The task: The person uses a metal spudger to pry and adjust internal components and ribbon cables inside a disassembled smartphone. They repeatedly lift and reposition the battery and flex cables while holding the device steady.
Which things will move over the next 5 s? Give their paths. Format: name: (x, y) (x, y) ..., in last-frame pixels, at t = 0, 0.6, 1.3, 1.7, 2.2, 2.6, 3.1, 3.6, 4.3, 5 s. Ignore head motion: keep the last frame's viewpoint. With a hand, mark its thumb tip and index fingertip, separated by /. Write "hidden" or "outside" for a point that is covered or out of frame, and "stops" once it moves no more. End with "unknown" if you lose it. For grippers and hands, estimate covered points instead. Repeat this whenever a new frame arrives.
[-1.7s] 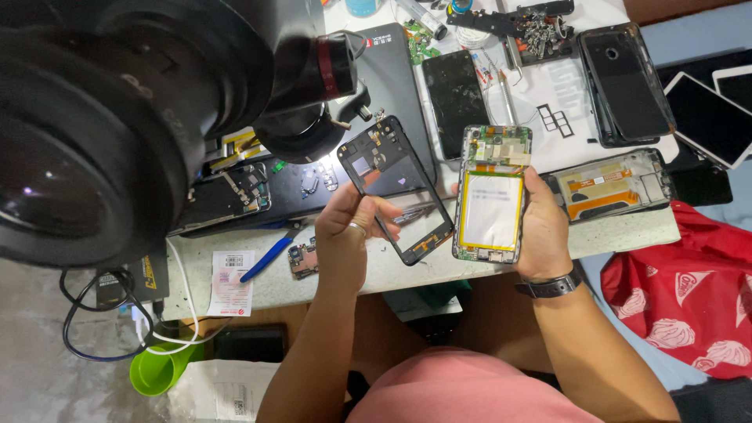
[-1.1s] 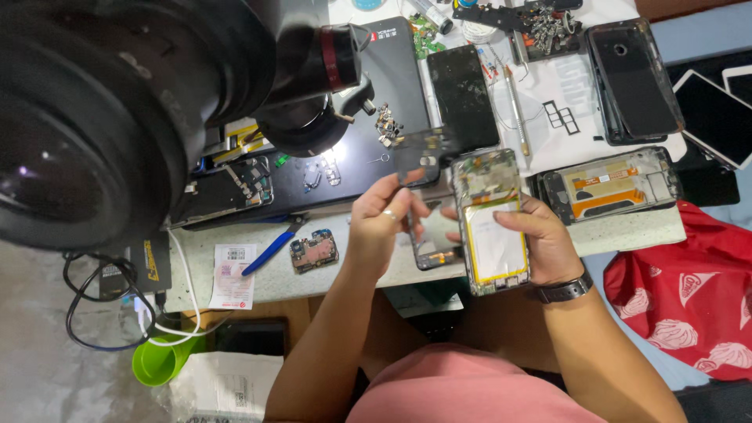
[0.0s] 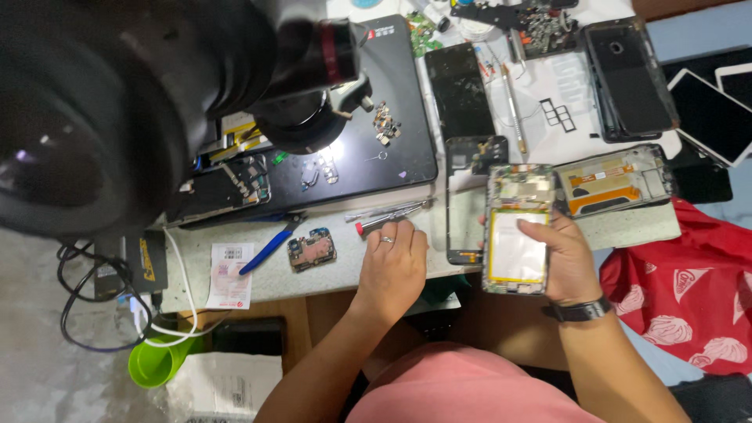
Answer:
opened smartphone with yellow-edged battery: (518, 229) (544, 236) (707, 93) (696, 69) (694, 74) (679, 84) (575, 181) (459, 222) (464, 208) (458, 219)
black plastic phone midframe: (474, 200) (505, 201) (641, 69) (625, 65) (617, 75) (608, 75) (616, 77) stops
left hand: (422, 247)/(418, 243) (438, 185)/(435, 181) (405, 232)/(413, 222) (404, 229)/(413, 218) (404, 231)/(413, 220) (402, 228)/(410, 220) (443, 304)/(454, 287) (432, 309)/(448, 296) (423, 255)/(411, 235) (434, 322)/(442, 326)
right hand: (522, 223)/(503, 199) (552, 235)/(532, 205) (704, 75)/(659, 72) (697, 60)/(685, 45) (698, 60)/(691, 42) (688, 70)/(681, 52) (579, 183)/(571, 155) (462, 221)/(447, 190) (469, 206)/(460, 179) (479, 197)/(446, 185)

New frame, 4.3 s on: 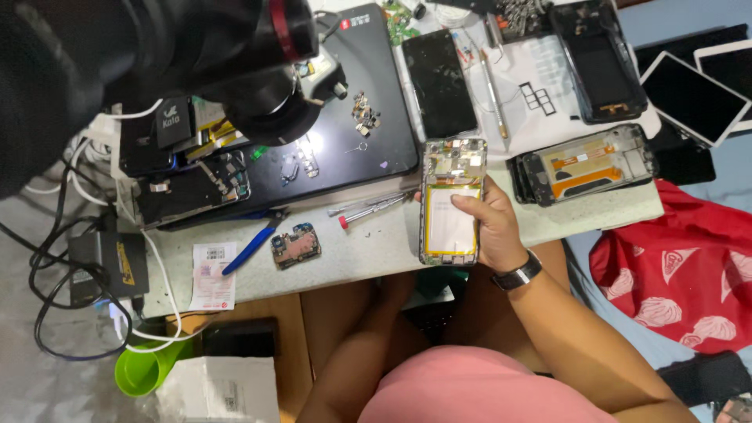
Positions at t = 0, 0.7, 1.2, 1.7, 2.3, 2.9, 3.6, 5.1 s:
opened smartphone with yellow-edged battery: (452, 201) (445, 211) (446, 206) (447, 205) (444, 206) (419, 184) (416, 181) (432, 239)
left hand: (416, 252)/(404, 232) (426, 318)/(434, 321) (414, 195)/(415, 182) (417, 195)/(416, 175) (421, 194)/(418, 177) (429, 232)/(398, 177) (421, 222)/(395, 181) (415, 270)/(441, 213)
right hand: (457, 199)/(447, 172) (466, 188)/(434, 179) (480, 176)/(442, 175) (478, 182)/(443, 172) (475, 184)/(443, 169) (479, 182)/(487, 141) (453, 178)/(455, 167) (437, 243)/(446, 201)

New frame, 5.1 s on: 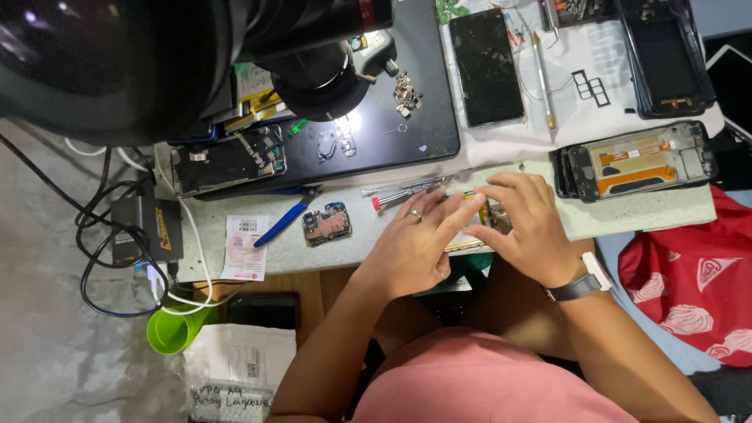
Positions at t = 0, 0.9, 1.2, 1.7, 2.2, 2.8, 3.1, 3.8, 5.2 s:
opened smartphone with yellow-edged battery: (470, 221) (454, 216) (467, 214) (467, 214) (467, 214) (466, 208) (469, 205) (472, 218) (430, 165)
silver screwdriver with red cap: (405, 194) (430, 179) (438, 170) (508, 176) (584, 196) (525, 182) hidden hidden (514, 159)
flat metal spudger: (399, 187) (399, 187) (399, 187) (399, 187) (435, 175) (430, 181) (447, 172) hidden (388, 187)
left hand: (444, 253)/(478, 196) (399, 192)/(413, 174) (405, 185)/(413, 174) (472, 197)/(474, 180) (408, 187)/(414, 181) (415, 198)/(417, 186) (419, 213)/(433, 177) (437, 222)/(437, 199) (404, 184)/(392, 166)
right hand: (468, 228)/(483, 186) (465, 206)/(468, 167) (469, 176)/(472, 144) (534, 166)/(531, 156) (589, 160)/(566, 164) (493, 225)/(510, 169) (492, 227)/(505, 166) (495, 244)/(499, 178) (472, 155)/(486, 128)

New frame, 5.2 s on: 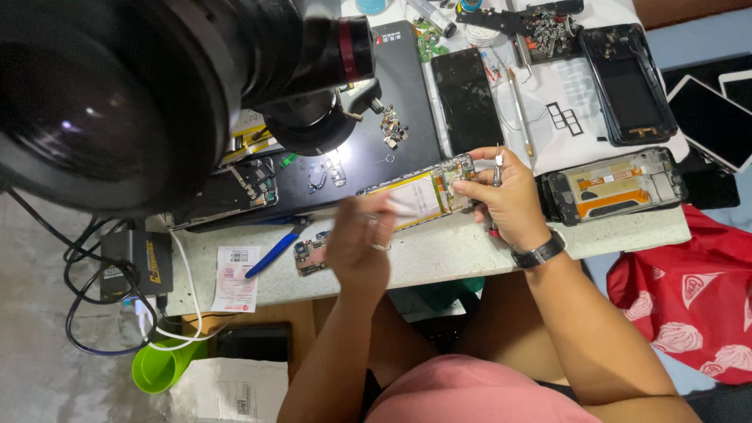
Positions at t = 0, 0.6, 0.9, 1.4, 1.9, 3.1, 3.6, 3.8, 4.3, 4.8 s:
flat metal spudger: (378, 220) (404, 220) (415, 222) (422, 222) (418, 222) (415, 222) (419, 222) (422, 224) (421, 223) (420, 217)
left hand: (393, 213)/(382, 196) (424, 213)/(423, 203) (425, 213)/(429, 200) (430, 215)/(437, 207) (431, 207)/(431, 199) (431, 200)/(421, 212) (432, 206)/(423, 216) (435, 208)/(423, 220) (434, 205)/(427, 213) (430, 204)/(429, 208)

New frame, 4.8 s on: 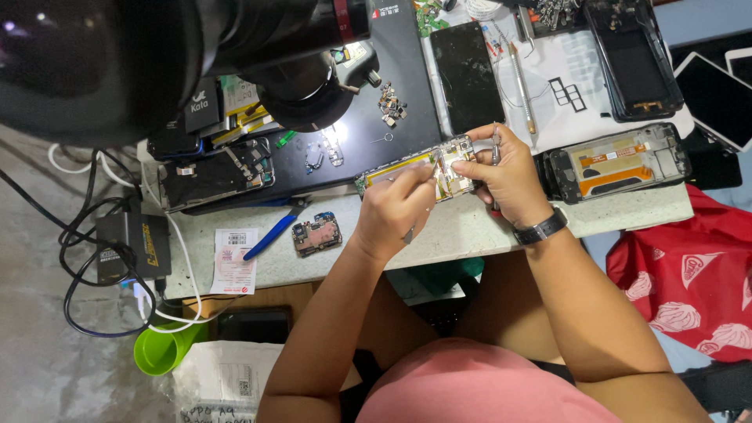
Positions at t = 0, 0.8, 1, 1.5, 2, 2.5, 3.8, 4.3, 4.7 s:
opened smartphone with yellow-edged battery: (417, 175) (426, 175) (422, 176) (420, 177) (417, 178) (427, 161) (459, 131) (449, 146) (439, 165)
silver screwdriver with red cap: (495, 168) (495, 166) (496, 167) (496, 170) (496, 170) (507, 171) (479, 220) (393, 213) (389, 179)
flat metal spudger: (419, 200) (411, 186) (400, 176) (388, 217) (436, 230) (431, 219) (450, 200) stops
left hand: (430, 187)/(428, 190) (429, 171)/(419, 173) (417, 162)/(405, 168) (416, 203)/(408, 200) (437, 237)/(423, 223) (429, 227)/(427, 222) (471, 233)/(466, 225) (371, 231)/(362, 223) (383, 193)/(367, 187)
right hand: (456, 164)/(467, 141) (456, 162)/(469, 141) (457, 163)/(468, 140) (457, 165)/(466, 138) (458, 163)/(468, 137) (475, 153)/(489, 130) (509, 162)/(519, 159) (500, 140)/(499, 127) (483, 140)/(476, 124)

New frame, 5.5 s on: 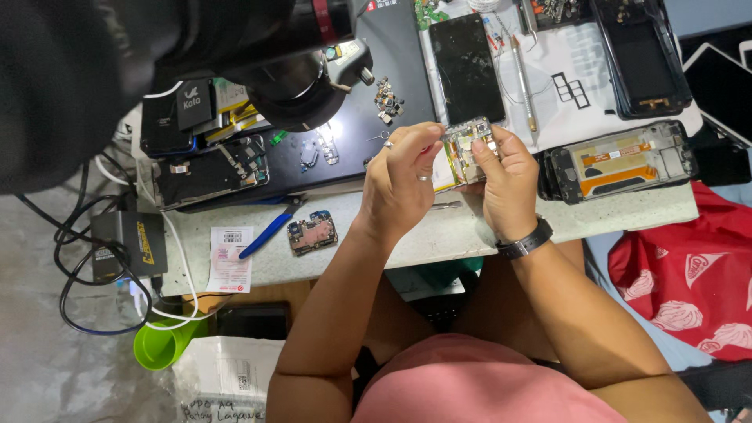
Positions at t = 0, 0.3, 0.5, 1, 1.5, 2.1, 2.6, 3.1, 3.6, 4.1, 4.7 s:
opened smartphone with yellow-edged battery: (447, 160) (447, 159) (447, 158) (447, 159) (447, 160) (446, 159) (446, 158) (446, 158) (452, 168) (436, 173) (434, 167)
left hand: (437, 142)/(426, 129) (441, 140)/(434, 130) (439, 139)/(432, 128) (440, 140)/(433, 131) (442, 141)/(436, 133) (443, 140)/(436, 129) (443, 141)/(436, 130) (441, 139)/(441, 123) (452, 134)/(467, 120) (446, 112)/(454, 101) (469, 110)/(460, 96)

